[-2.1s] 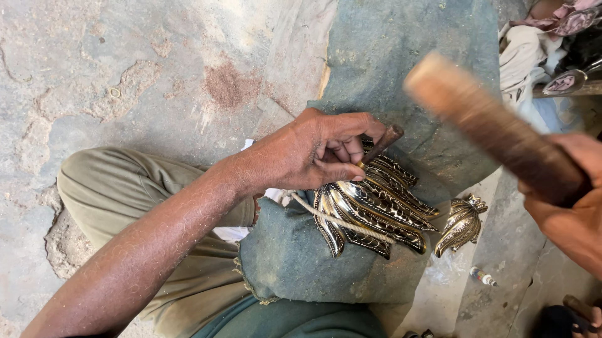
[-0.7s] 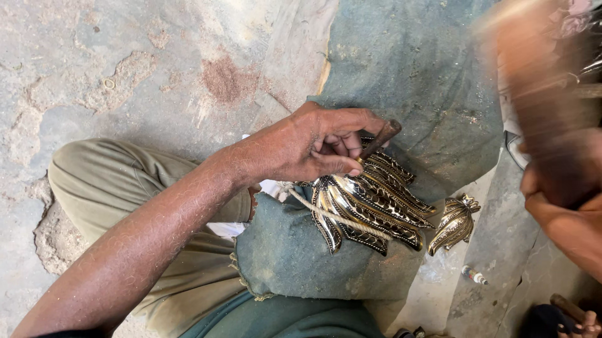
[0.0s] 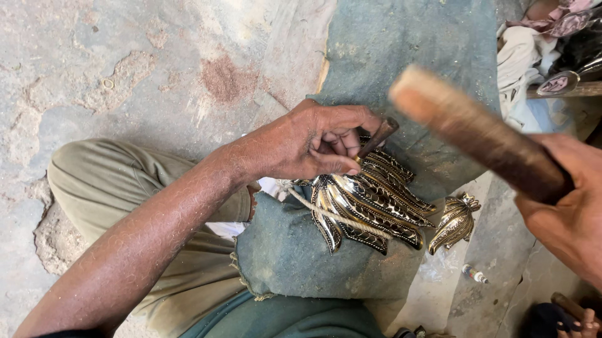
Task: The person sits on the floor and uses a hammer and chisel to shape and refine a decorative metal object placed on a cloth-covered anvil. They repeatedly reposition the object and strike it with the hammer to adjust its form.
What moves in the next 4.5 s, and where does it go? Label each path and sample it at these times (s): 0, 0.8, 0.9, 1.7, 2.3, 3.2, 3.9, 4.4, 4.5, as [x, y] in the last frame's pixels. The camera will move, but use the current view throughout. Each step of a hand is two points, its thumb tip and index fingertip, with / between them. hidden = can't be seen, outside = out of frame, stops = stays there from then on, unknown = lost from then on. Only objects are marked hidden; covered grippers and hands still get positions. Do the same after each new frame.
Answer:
wooden mallet stick: [484, 136] [488, 137] [566, 105] [544, 111] [544, 111] [490, 138] [528, 258] [500, 235] [484, 228]
dark metal chisel: [376, 139] [377, 135] [376, 138] [375, 139] [376, 140] [370, 140] [428, 175] [432, 194] [431, 194]
left hand: [361, 168]/[386, 134] [359, 170]/[385, 135] [360, 171]/[385, 136] [359, 171]/[385, 135] [356, 172]/[383, 139] [359, 164]/[385, 135] [397, 191]/[440, 166] [403, 200]/[450, 187] [402, 200]/[450, 188]
right hand: [523, 186]/[513, 155] [517, 189]/[521, 165] [518, 194]/[518, 168] [509, 200]/[513, 173] [506, 198]/[513, 170] [500, 195]/[518, 178] [467, 285]/[487, 249] [460, 283]/[488, 256] [462, 282]/[492, 256]

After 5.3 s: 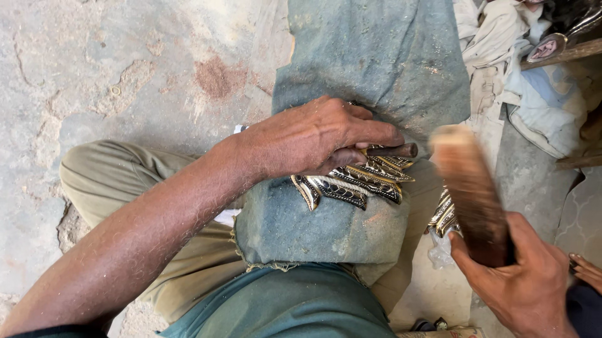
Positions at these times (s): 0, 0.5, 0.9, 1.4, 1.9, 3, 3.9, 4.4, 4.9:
wooden mallet stick: [472, 199] [516, 201] [520, 199] [494, 199] [530, 193] hidden [502, 217] [511, 222] [464, 200]
dark metal chisel: [392, 151] [396, 150] [397, 149] [392, 151] [394, 148] [390, 133] [417, 145] [422, 156] [416, 161]
left hand: [365, 165]/[403, 141] [370, 163]/[408, 139] [369, 163]/[410, 140] [364, 163]/[403, 140] [363, 161]/[403, 135] [373, 154]/[385, 123] [394, 161]/[414, 143] [392, 169]/[435, 149] [393, 175]/[437, 155]
right hand: [455, 242]/[484, 221] [459, 243]/[486, 228] [462, 237]/[489, 223] [459, 236]/[484, 229] [458, 232]/[481, 221] [404, 223]/[415, 216] [458, 238]/[473, 207] [464, 237]/[481, 220] [471, 229]/[483, 211]

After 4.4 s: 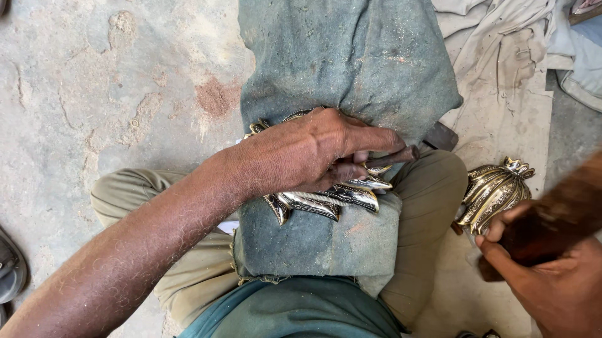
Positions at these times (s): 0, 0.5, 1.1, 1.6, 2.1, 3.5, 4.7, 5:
wooden mallet stick: [550, 221] [482, 196] [555, 180] [542, 166] [456, 165] [460, 191] [464, 186] [526, 176]
dark metal chisel: [392, 158] [387, 164] [388, 163] [255, 38] [257, 128] [323, 147] stops
left hand: [362, 176]/[404, 148] [363, 183]/[409, 154] [359, 177]/[404, 149] [284, 95]/[271, 77] [266, 157]/[259, 144] [310, 160]/[338, 127] [311, 160]/[339, 131] [308, 157]/[338, 132]
right hand: [488, 242]/[508, 219] [494, 231]/[507, 209] [500, 224]/[523, 201] [472, 194]/[492, 178] [426, 188]/[439, 167] [464, 250]/[495, 214] [469, 243]/[493, 220] [466, 238]/[489, 218]

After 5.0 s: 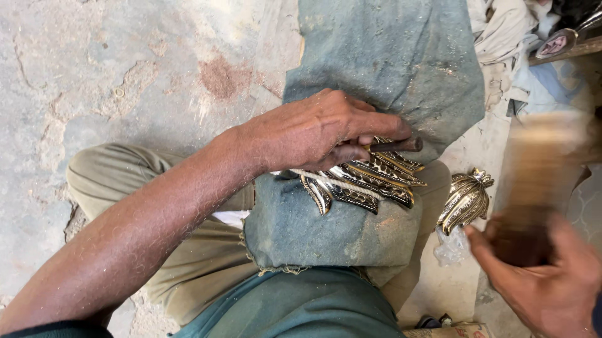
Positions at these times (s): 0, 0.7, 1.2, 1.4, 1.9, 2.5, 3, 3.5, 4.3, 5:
wooden mallet stick: [531, 195] [520, 193] [571, 205] [566, 209] [482, 204] [477, 202] [569, 220] [556, 188] [547, 178] [499, 183]
dark metal chisel: [396, 146] [390, 145] [390, 149] [388, 150] [386, 149] [385, 148] [390, 149] [392, 145] [384, 146] [384, 140]
left hand: [370, 154]/[414, 136] [369, 159]/[410, 135] [364, 157]/[403, 137] [366, 158]/[406, 137] [360, 160]/[401, 137] [359, 164]/[401, 136] [356, 164]/[401, 131] [357, 161]/[398, 129] [354, 161]/[395, 129] [353, 160]/[387, 127]
right hand: [475, 240]/[496, 226] [482, 250]/[513, 228] [481, 250]/[513, 230] [478, 248]/[509, 236] [471, 253]/[502, 230] [475, 248]/[507, 224] [476, 242]/[500, 230] [509, 231]/[510, 227] [496, 240]/[513, 226] [479, 237]/[505, 221]

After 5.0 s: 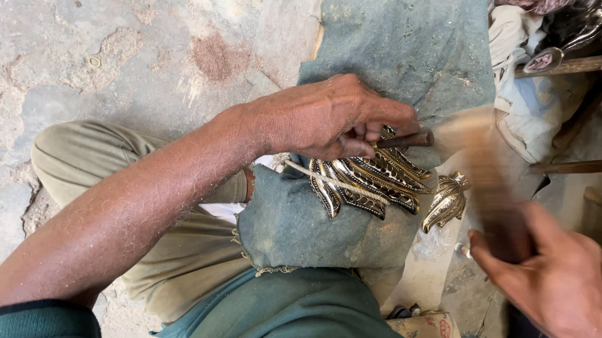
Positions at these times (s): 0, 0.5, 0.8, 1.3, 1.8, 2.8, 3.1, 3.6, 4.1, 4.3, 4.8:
wooden mallet stick: [491, 188] [505, 183] [504, 185] [506, 182] [551, 183] [505, 182] [567, 217] [567, 204] [487, 180] [485, 177] [483, 173]
dark metal chisel: [404, 141] [401, 141] [403, 139] [400, 139] [400, 137] [396, 137] [403, 136] [403, 136] [393, 133] stops
right hand: [468, 236]/[493, 222] [481, 239]/[501, 220] [490, 236]/[496, 223] [480, 230]/[503, 211] [478, 230]/[500, 212] [531, 217]/[509, 211] [514, 229]/[511, 214] [488, 234]/[499, 220] [494, 241]/[516, 217] [488, 226]/[512, 221] [494, 229]/[518, 214]

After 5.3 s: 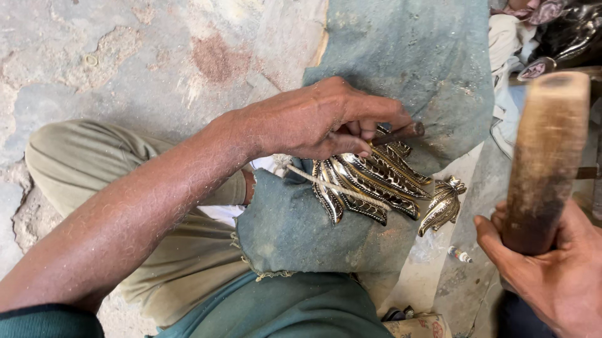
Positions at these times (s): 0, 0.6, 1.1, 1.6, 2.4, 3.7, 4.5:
wooden mallet stick: [544, 167] [562, 159] [478, 180] [513, 160] [534, 212] [462, 209] [411, 224]
dark metal chisel: [397, 134] [396, 133] [391, 134] [390, 132] [418, 158] [410, 162] [342, 91]
left hand: [371, 156]/[411, 126] [367, 156]/[403, 127] [364, 154]/[399, 125] [363, 155]/[399, 123] [390, 167]/[432, 146] [384, 164]/[428, 156] [334, 124]/[352, 100]
right hand: [484, 231]/[510, 214] [482, 225]/[502, 210] [480, 230]/[502, 213] [482, 225]/[505, 208] [463, 255]/[485, 235] [442, 243]/[472, 228] [401, 223]/[415, 204]

